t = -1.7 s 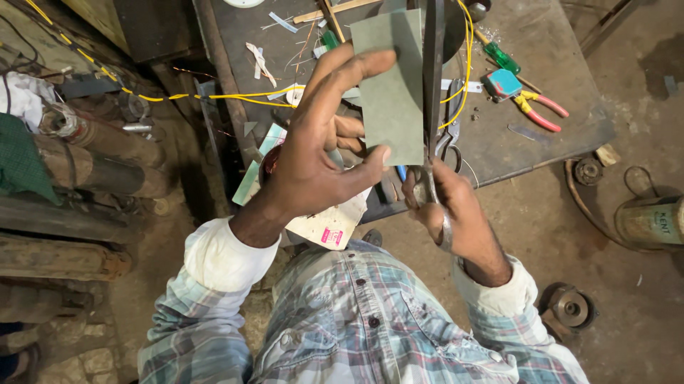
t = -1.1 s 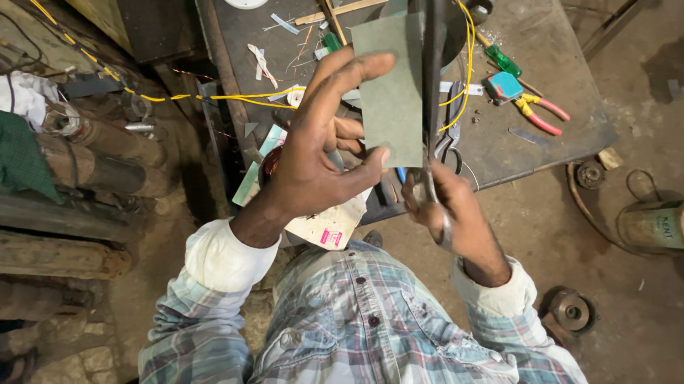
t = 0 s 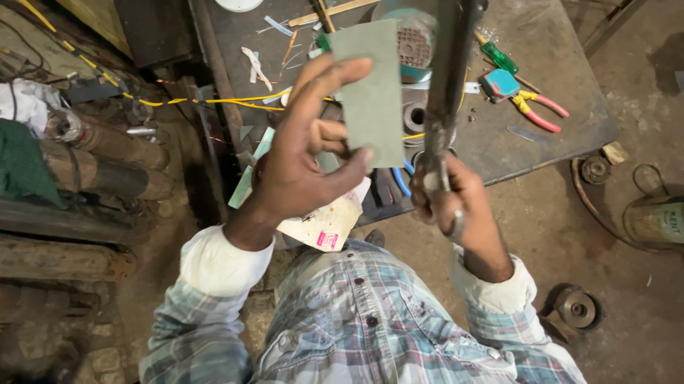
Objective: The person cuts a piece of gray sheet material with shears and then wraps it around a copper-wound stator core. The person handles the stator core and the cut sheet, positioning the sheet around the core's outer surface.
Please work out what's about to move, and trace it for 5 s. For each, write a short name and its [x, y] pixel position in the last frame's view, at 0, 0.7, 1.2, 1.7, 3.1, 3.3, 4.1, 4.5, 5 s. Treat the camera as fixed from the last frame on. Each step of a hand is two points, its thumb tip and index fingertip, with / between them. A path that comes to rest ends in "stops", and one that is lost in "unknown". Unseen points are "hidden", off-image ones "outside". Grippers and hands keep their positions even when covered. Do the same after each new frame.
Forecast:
gray insulation sheet: [370, 94] [305, 123] [77, 228] outside outside outside outside outside outside
large dark metal shears: [441, 112] [473, 150] [449, 157] hidden outside outside outside outside outside
left hand: [364, 155]/[355, 74] [299, 159]/[262, 112] [112, 256]/[67, 255] outside outside outside outside outside outside
right hand: [437, 191]/[422, 186] [461, 171]/[486, 181] [437, 161]/[459, 171] [365, 174]/[384, 167] outside outside outside outside outside

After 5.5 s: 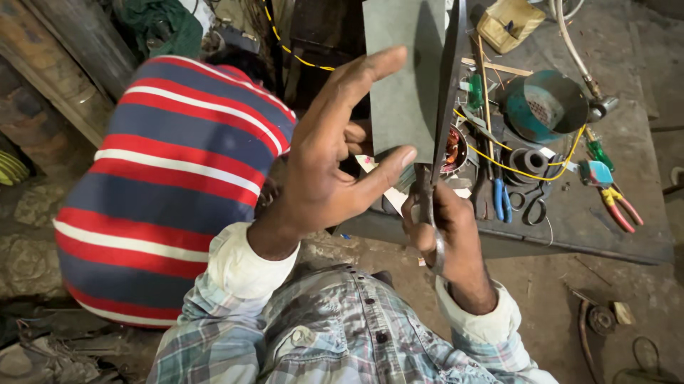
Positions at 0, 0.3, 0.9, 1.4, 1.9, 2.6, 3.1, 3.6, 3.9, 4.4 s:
gray insulation sheet: [406, 81] [404, 76] [331, 87] [462, 195] [499, 208] [370, 86] [483, 166] [529, 137] [555, 120] [499, 118]
large dark metal shears: [436, 149] [438, 146] [524, 161] [611, 269] [575, 250] [570, 188] stops
left hand: [408, 149]/[373, 54] [409, 146]/[375, 58] [340, 116]/[311, 62] [446, 207]/[457, 194] [484, 222]/[497, 207] [358, 138]/[339, 105] [470, 184]/[476, 165] [402, 148]/[397, 125] [384, 114]/[383, 89] [413, 166]/[435, 147]
right hand: [422, 239]/[413, 208] [422, 232]/[419, 207] [552, 240]/[473, 212] [596, 278]/[582, 292] [552, 270]/[585, 281] [572, 198]/[579, 194] [516, 202]/[515, 190] [535, 166]/[540, 164] [558, 133]/[565, 117] [496, 127]/[521, 104]

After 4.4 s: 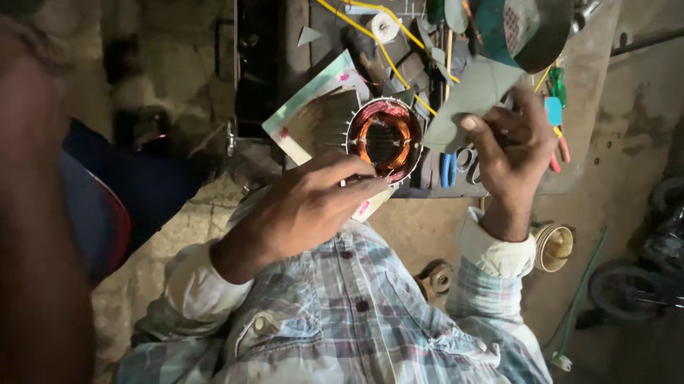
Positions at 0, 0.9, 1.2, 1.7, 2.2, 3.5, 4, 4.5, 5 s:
gray insulation sheet: [470, 105] [395, 111] [381, 116] [370, 108] hidden [400, 95] [399, 92] [383, 103] [402, 110]
left hand: [357, 199]/[386, 176] [326, 215]/[354, 208] [333, 211]/[362, 208] [361, 121]/[361, 104] [364, 129]/[359, 119] [387, 107]/[362, 103] [387, 110]/[376, 98] [385, 114]/[361, 120] [370, 109]/[353, 109]
right hand: [465, 119]/[502, 87] [430, 105]/[413, 98] [410, 105]/[397, 98] [391, 115]/[384, 99] [390, 123]/[390, 106] [406, 110]/[417, 105] [403, 110]/[418, 110] [395, 108]/[403, 101] [429, 103]/[431, 95]

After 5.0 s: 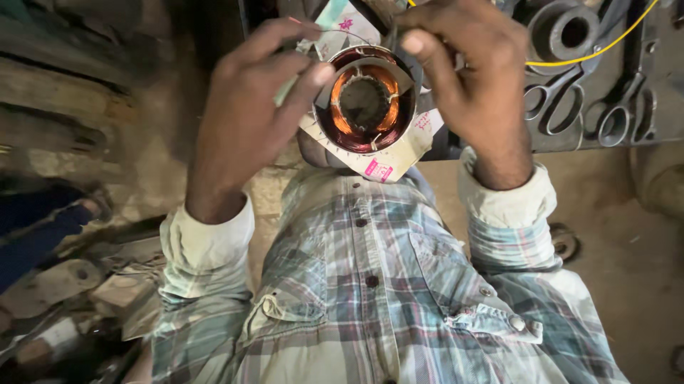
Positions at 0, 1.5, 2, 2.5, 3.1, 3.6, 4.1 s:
gray insulation sheet: [369, 64] [372, 63] hidden hidden hidden hidden [357, 55]
copper-wound stator core: [364, 100] [365, 98] [360, 94] [335, 89] [346, 91] [350, 89] [364, 90]
left hand: [321, 73]/[307, 76] [334, 97]/[323, 51] [340, 81]/[312, 44] [302, 83]/[282, 54] [318, 81]/[297, 47] [339, 107]/[312, 45] [331, 180]/[310, 155]
right hand: [408, 44]/[408, 32] [406, 166]/[415, 113] [401, 162]/[401, 117] [401, 155]/[402, 105] [405, 153]/[411, 101] [418, 140]/[428, 97] [428, 143]/[437, 97]

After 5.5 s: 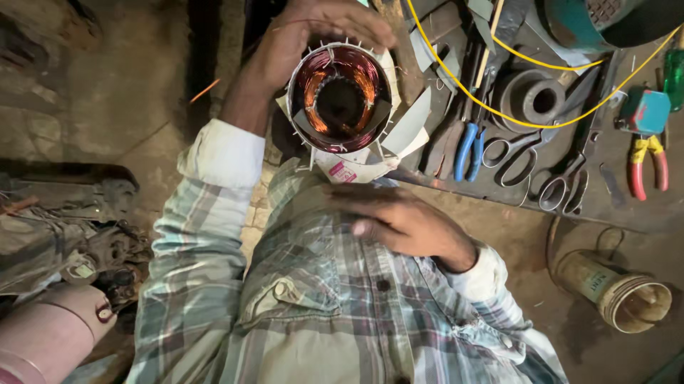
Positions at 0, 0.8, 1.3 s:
gray insulation sheet: [369, 119] [389, 126] [389, 126]
copper-wound stator core: [340, 100] [358, 99] [358, 99]
left hand: outside/[373, 40] [185, 105]/[242, 105] [149, 172]/[184, 174]
right hand: [356, 225]/[333, 196] [401, 169]/[412, 159] [414, 155]/[435, 135]

